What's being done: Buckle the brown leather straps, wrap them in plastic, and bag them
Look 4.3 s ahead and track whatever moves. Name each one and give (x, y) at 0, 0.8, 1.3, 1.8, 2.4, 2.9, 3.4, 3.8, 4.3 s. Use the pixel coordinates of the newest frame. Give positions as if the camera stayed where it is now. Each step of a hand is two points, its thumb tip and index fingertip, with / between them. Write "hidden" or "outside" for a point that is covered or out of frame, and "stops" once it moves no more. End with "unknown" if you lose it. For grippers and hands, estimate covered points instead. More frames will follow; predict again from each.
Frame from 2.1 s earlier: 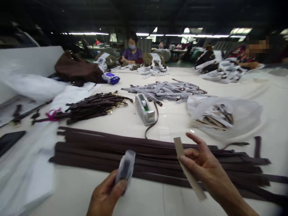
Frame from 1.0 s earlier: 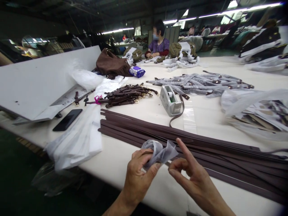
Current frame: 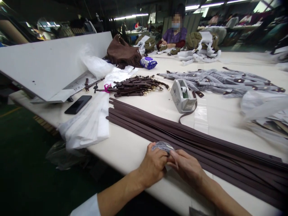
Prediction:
cardboard strip: (168, 158) (166, 157) (165, 158) (165, 160) (165, 161) (164, 163) (163, 159) (165, 156) (163, 156)
left hand: (165, 167)/(171, 163) (167, 164)/(165, 144) (167, 162)/(163, 145) (163, 163)/(165, 153) (163, 162)/(165, 161) (160, 163)/(165, 165) (163, 165)/(163, 162) (162, 159)/(162, 156) (161, 157)/(162, 149)
right hand: (174, 164)/(168, 154) (171, 158)/(169, 140) (170, 157)/(167, 140) (170, 157)/(166, 140) (171, 159)/(167, 144) (172, 162)/(167, 146) (169, 162)/(164, 146) (180, 167)/(176, 165) (168, 162)/(171, 171)

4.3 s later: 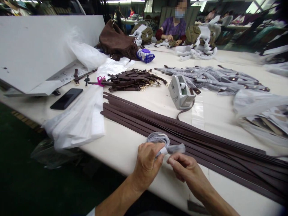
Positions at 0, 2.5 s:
left hand: (162, 155)/(164, 147) (244, 163)/(248, 163)
right hand: (170, 160)/(172, 168) outside

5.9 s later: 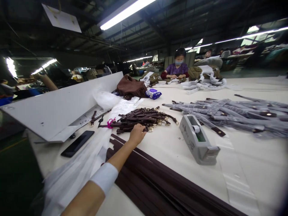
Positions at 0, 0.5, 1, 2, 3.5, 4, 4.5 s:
short brown strap with buckle: (141, 130) (143, 130) (143, 145) hidden hidden hidden hidden
left hand: (145, 131)/(145, 128) (147, 132)/(147, 129) (151, 145)/(150, 148) unknown

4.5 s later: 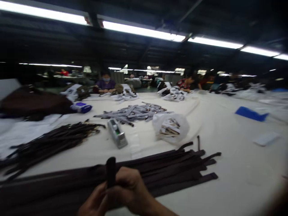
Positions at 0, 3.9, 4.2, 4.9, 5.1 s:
short brown strap with buckle: hidden (102, 176) (85, 191) (103, 180) (100, 179)
long brown leather strap: (111, 174) (125, 178) (111, 192) (124, 187) (122, 189)
right hand: (104, 194)/(103, 195) (118, 203)/(124, 197) outside/(110, 209) (117, 207)/(120, 204) (113, 210)/(121, 204)

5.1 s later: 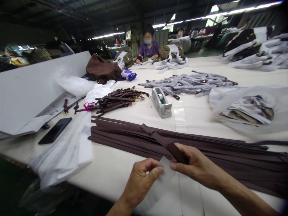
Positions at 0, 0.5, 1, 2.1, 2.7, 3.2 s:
short brown strap with buckle: (156, 136) (153, 137) (155, 139) (182, 133) (160, 183) (154, 171)
long brown leather strap: (178, 153) (178, 151) (179, 154) (212, 151) (197, 173) (184, 164)
translucent plastic sleeve: (160, 180) (163, 183) (160, 182) (167, 184) (164, 183) (162, 182)
left hand: (163, 169)/(162, 171) (165, 169)/(165, 180) (165, 172)/(154, 179) (164, 178)/(163, 190) (171, 189)/(174, 178) (171, 184)/(169, 174)
right hand: (170, 166)/(178, 165) (167, 163)/(173, 165) (171, 168)/(175, 166) (205, 158)/(210, 165) (182, 183)/(187, 184) (172, 176)/(183, 176)

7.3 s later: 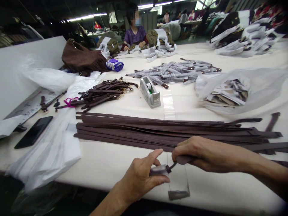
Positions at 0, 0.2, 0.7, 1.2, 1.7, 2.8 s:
short brown strap with buckle: (165, 170) (163, 162) (158, 164) (157, 159) (150, 168) (146, 174)
long brown leather strap: hidden (186, 154) hidden hidden hidden (157, 166)
translucent plastic sleeve: (156, 172) (152, 167) (149, 167) (150, 164) (139, 182) (136, 184)
left hand: (167, 183)/(160, 154) (162, 176)/(155, 168) (162, 174)/(158, 153) (158, 176)/(151, 169) (163, 178)/(156, 185) (160, 190)/(156, 163)

